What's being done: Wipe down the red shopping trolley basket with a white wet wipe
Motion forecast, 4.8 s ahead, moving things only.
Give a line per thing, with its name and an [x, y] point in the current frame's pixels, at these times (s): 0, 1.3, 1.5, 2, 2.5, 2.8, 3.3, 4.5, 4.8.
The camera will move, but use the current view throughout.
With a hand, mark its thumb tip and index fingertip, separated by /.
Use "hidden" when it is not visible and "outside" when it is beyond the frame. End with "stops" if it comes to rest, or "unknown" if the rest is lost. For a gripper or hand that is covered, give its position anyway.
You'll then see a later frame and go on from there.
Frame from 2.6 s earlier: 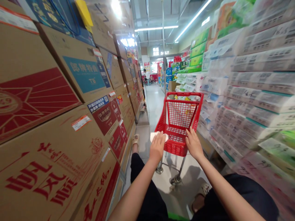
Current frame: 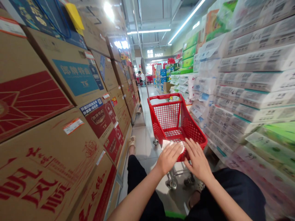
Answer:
white wet wipe: [172, 146] [168, 132] [174, 134] [182, 138] [174, 131] [161, 122] [156, 117] [161, 124] [170, 131]
left hand: [176, 154]/[182, 147] [174, 143]/[180, 135] [175, 143]/[181, 137] [187, 151]/[194, 145] [177, 142]/[183, 135] [164, 130]/[169, 124] [157, 126]/[162, 120] [166, 131]/[171, 125] [177, 140]/[182, 132]
right hand: [188, 157]/[186, 142] [181, 153]/[183, 142] [187, 152]/[186, 146] [192, 151]/[191, 146] [186, 153]/[185, 140] [190, 153]/[188, 140] [190, 154]/[188, 140] [193, 153]/[192, 141] [193, 150]/[194, 149]

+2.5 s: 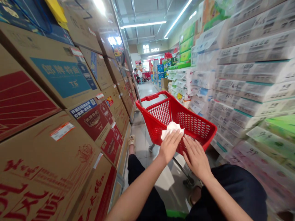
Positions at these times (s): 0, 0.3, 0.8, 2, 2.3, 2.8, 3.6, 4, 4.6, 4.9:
red shopping trolley: [175, 125] [176, 126] [176, 126] [175, 126] [176, 125] [175, 125] [177, 123] [177, 123] [181, 122] [179, 122]
white wet wipe: [172, 131] [159, 122] [153, 117] [158, 123] [168, 130] [162, 127] [175, 138] [184, 137] [188, 138] [202, 135]
left hand: [176, 142]/[182, 134] [162, 130]/[168, 123] [154, 126]/[160, 119] [164, 131]/[169, 124] [176, 140]/[181, 131] [164, 136]/[170, 127] [178, 142]/[181, 131] [173, 139]/[177, 129] [179, 140]/[185, 131] [176, 141]/[181, 131]
right hand: [186, 153]/[184, 140] [190, 153]/[187, 140] [190, 154]/[188, 140] [193, 153]/[191, 141] [193, 150]/[193, 148] [185, 149]/[185, 147] [182, 150]/[182, 137] [196, 143]/[193, 133] [195, 147]/[187, 137] [209, 146]/[201, 136]

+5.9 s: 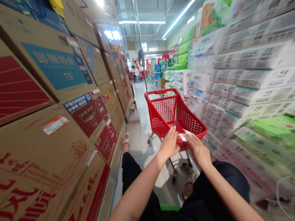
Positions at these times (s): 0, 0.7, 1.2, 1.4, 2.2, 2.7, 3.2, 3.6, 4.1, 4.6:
red shopping trolley: [174, 120] [171, 120] [166, 121] [165, 122] [159, 124] [161, 125] [161, 124] [163, 124] [165, 124] [166, 124]
white wet wipe: [185, 136] [182, 136] [183, 133] [177, 137] [171, 127] [167, 141] [170, 128] [162, 132] [170, 124] [172, 121]
left hand: [176, 146]/[179, 132] [178, 146]/[175, 133] [168, 146]/[169, 134] [160, 147]/[162, 135] [164, 151]/[167, 141] [162, 149]/[162, 135] [157, 147]/[157, 136] [155, 147]/[148, 134] [148, 144]/[149, 132] [146, 143]/[151, 135]
right hand: [191, 144]/[184, 135] [185, 145]/[178, 137] [188, 138]/[184, 134] [181, 143]/[177, 138] [177, 130]/[172, 126] [174, 145]/[167, 141] [174, 129]/[170, 127] [170, 140]/[161, 133] [176, 131]/[170, 126] [177, 127]/[172, 122]

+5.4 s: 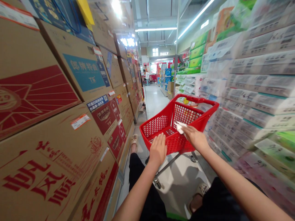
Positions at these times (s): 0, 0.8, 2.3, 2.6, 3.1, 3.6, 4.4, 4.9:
white wet wipe: [181, 128] [191, 125] [185, 130] [193, 124] [187, 128] [184, 132] [184, 140] [179, 146]
left hand: [166, 145]/[167, 135] [181, 148]/[179, 134] [183, 150]/[181, 136] [176, 148]/[176, 138] [176, 150]/[176, 141] [176, 149]/[174, 139] [185, 152]/[183, 134] [175, 153]/[171, 135]
right hand: [186, 133]/[181, 129] [198, 131]/[192, 125] [189, 138]/[184, 131] [197, 131]/[192, 123] [193, 133]/[187, 126] [192, 140]/[184, 130] [189, 148]/[181, 137] [190, 154]/[179, 143]

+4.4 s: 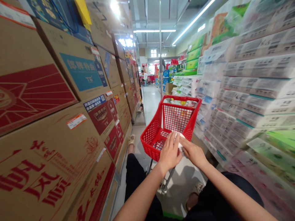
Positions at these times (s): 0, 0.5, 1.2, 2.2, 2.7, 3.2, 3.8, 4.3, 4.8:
white wet wipe: [180, 139] [175, 146] [180, 146] [191, 140] [194, 139] [190, 145] [201, 144] [211, 147] [208, 148]
left hand: [181, 151]/[179, 134] [172, 152]/[168, 135] [177, 151]/[176, 136] [173, 147]/[174, 142] [175, 149]/[175, 139] [180, 150]/[181, 139] [183, 145]/[187, 134] [184, 146]/[190, 136] [190, 149]/[196, 137]
right hand: [185, 148]/[177, 137] [185, 154]/[175, 143] [188, 158]/[179, 144] [197, 151]/[190, 139] [200, 149]/[194, 137] [198, 157]/[191, 144] [204, 157]/[198, 142] [214, 155]/[210, 142] [207, 158]/[210, 143]

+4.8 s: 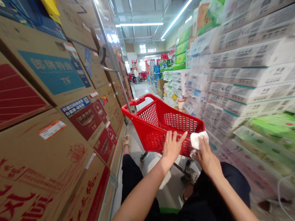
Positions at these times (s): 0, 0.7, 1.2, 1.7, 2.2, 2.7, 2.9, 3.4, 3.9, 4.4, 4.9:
white wet wipe: [199, 141] [200, 143] [201, 143] [190, 141] [191, 138] [179, 135] [165, 137] [185, 136] [181, 137] [164, 136] [187, 136]
left hand: [182, 144]/[186, 132] [180, 143]/[187, 132] [179, 143]/[187, 132] [181, 144]/[186, 132] [158, 129]/[159, 126] [160, 133]/[163, 130] [159, 134]/[162, 129] [163, 135]/[164, 127] [162, 136]/[163, 125] [158, 135]/[163, 124] [161, 135]/[162, 126]
right hand: [198, 151]/[199, 136] [203, 153]/[200, 139] [205, 151]/[200, 138] [192, 147]/[190, 134] [197, 148]/[190, 134] [185, 146]/[180, 131] [173, 146]/[164, 132] [189, 145]/[185, 130] [189, 146]/[183, 132] [171, 144]/[163, 131] [192, 146]/[188, 131]

